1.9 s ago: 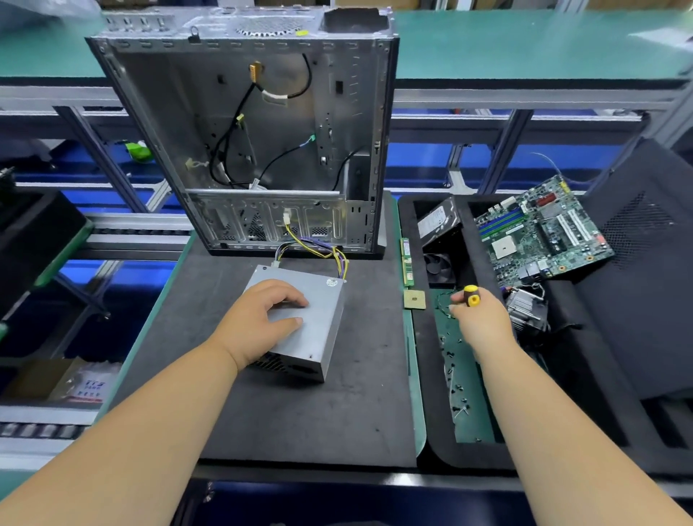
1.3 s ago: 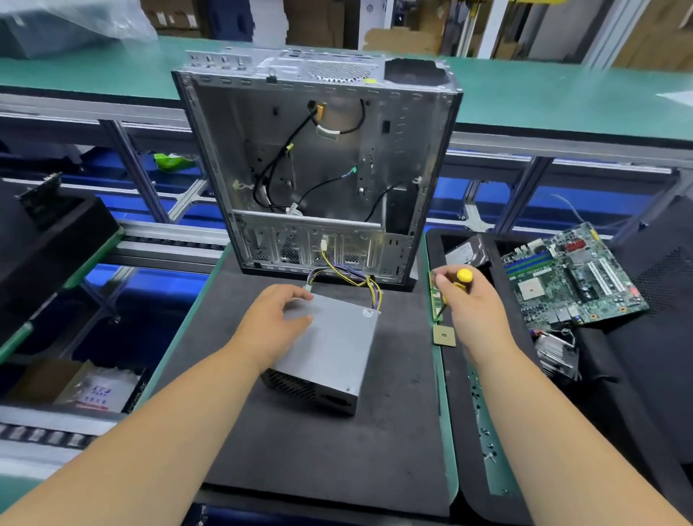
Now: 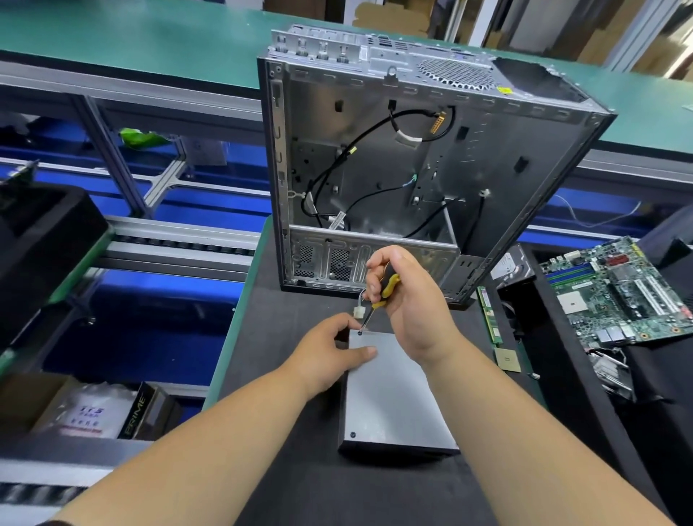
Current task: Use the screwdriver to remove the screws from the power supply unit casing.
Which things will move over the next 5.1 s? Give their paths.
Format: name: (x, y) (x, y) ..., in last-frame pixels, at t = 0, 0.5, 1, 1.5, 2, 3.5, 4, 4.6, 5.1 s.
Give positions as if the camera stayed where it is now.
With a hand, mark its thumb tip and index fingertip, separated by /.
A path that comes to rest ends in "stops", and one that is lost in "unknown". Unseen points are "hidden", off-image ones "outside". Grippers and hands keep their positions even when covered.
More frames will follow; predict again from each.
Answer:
left hand: (378, 349)/(365, 340) (375, 344)/(365, 334) (369, 337)/(364, 334) stops
right hand: (387, 259)/(368, 270) (394, 247)/(369, 272) (378, 245)/(370, 267) (390, 245)/(372, 271) (384, 247)/(373, 264) (385, 247)/(390, 262) (392, 244)/(375, 265) (379, 246)/(366, 261) (384, 246)/(381, 260)

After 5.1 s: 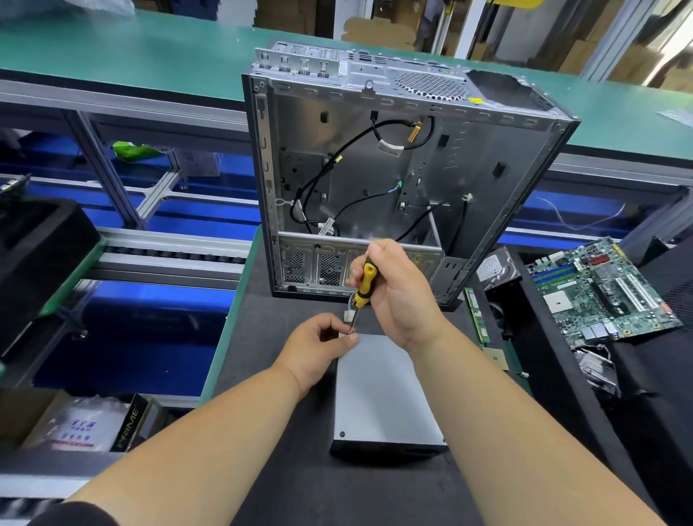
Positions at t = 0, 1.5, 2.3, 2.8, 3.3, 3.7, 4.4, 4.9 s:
left hand: (358, 337)/(352, 336) (355, 323)/(348, 338) (354, 327)/(348, 336) (354, 324)/(348, 336) (355, 323)/(350, 336) (363, 327)/(350, 335) stops
right hand: (368, 249)/(365, 262) (369, 253)/(368, 266) (345, 254)/(347, 265) (369, 247)/(357, 270) (365, 248)/(358, 265) (359, 243)/(351, 270) (365, 239)/(347, 271) (358, 249)/(336, 265)

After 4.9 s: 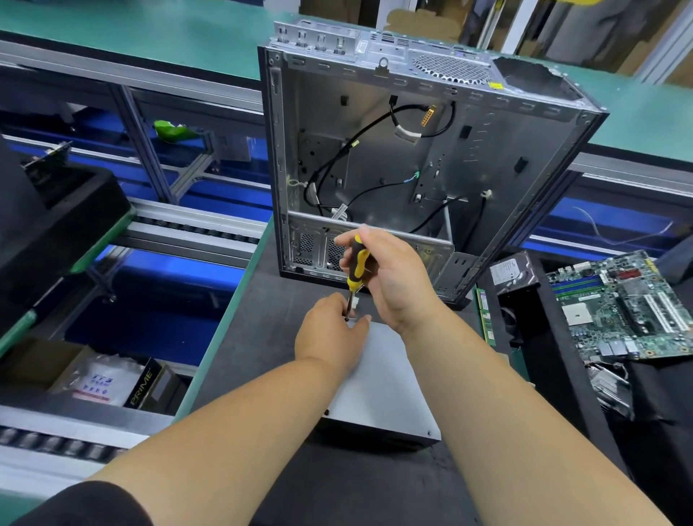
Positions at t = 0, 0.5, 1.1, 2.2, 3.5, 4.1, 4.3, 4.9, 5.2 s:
right hand: (360, 231)/(336, 245) (366, 233)/(364, 250) (367, 231)/(351, 240) (369, 235)/(366, 249) (371, 230)/(366, 243) (384, 227)/(351, 246) (365, 234)/(360, 244) (371, 227)/(353, 241) (368, 234)/(361, 242)

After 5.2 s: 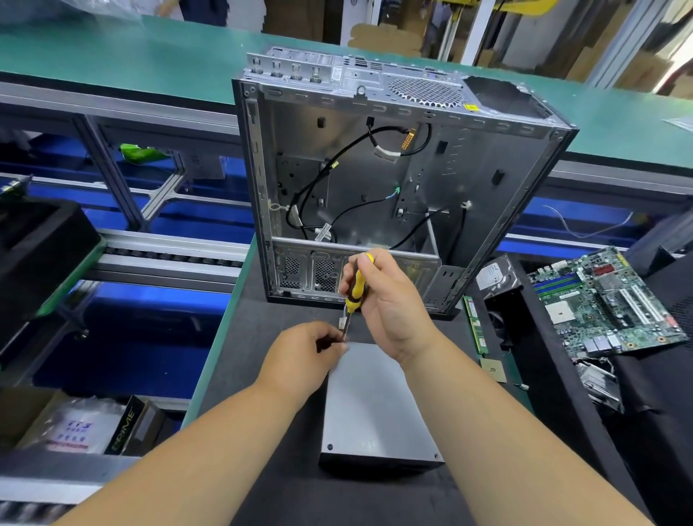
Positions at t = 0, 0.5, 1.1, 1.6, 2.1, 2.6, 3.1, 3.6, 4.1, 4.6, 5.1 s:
yellow and black screwdriver: (355, 292) (356, 294) (360, 291) (400, 289) (468, 338) (568, 369) (589, 365) (536, 373) (416, 409) (362, 418) (361, 427)
grey metal power supply unit: (380, 403) (378, 403) (382, 404) (384, 405) (392, 411) (392, 411) (392, 411) (392, 411) (380, 411) (374, 414) (374, 418)
small black screw: (342, 342) (341, 342) (341, 343) (345, 343) (423, 329) hidden hidden hidden hidden hidden hidden
left hand: (346, 344)/(345, 341) (346, 344)/(344, 341) (347, 346)/(344, 343) (343, 342)/(347, 342) (420, 321)/(435, 345) (511, 353)/(521, 365) (492, 376)/(514, 374) (386, 400)/(403, 394) (338, 458)/(342, 439) (333, 452)/(331, 440) (334, 452)/(332, 448)
right hand: (358, 259)/(351, 267) (357, 256)/(353, 271) (349, 282)/(360, 286) (395, 282)/(401, 273) (425, 343)/(436, 328) (545, 369)/(548, 371) (574, 368)/(568, 364) (520, 364)/(516, 355) (399, 392)/(397, 389) (350, 406)/(342, 398) (352, 413)/(343, 408)

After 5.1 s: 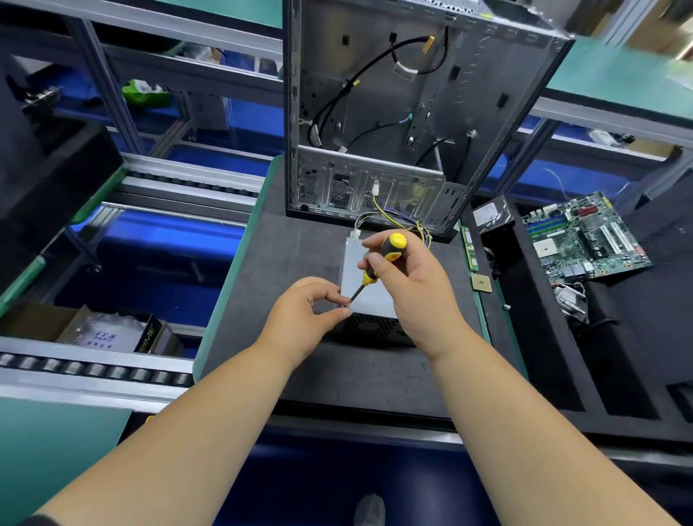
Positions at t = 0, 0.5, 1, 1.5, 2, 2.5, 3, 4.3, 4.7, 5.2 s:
yellow and black screwdriver: (379, 261) (373, 261) (365, 259) (359, 256) (372, 255) (362, 252) (372, 250) (357, 253) (355, 257) (353, 257)
right hand: (372, 254)/(366, 244) (374, 228)/(366, 248) (374, 219)/(358, 243) (360, 219)/(354, 236) (380, 210)/(368, 242) (362, 219)/(361, 232) (380, 208)/(367, 235) (359, 221)/(357, 237) (363, 215)/(340, 242) (352, 224)/(352, 239)

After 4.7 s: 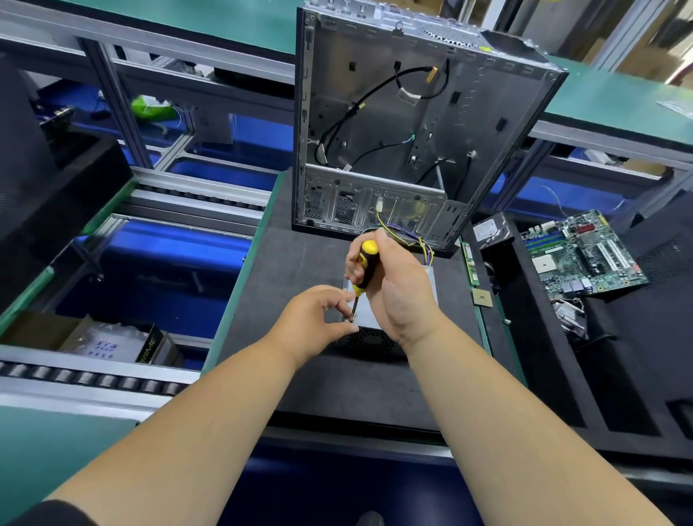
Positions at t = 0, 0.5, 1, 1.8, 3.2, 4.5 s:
yellow and black screwdriver: (364, 272) (362, 272) (376, 273) (381, 278) (374, 269) (370, 268)
right hand: (372, 232)/(349, 258) (361, 241)/(361, 255) (383, 230)/(358, 272) (378, 233)/(366, 278) (382, 234)/(372, 251) (375, 229)/(362, 254)

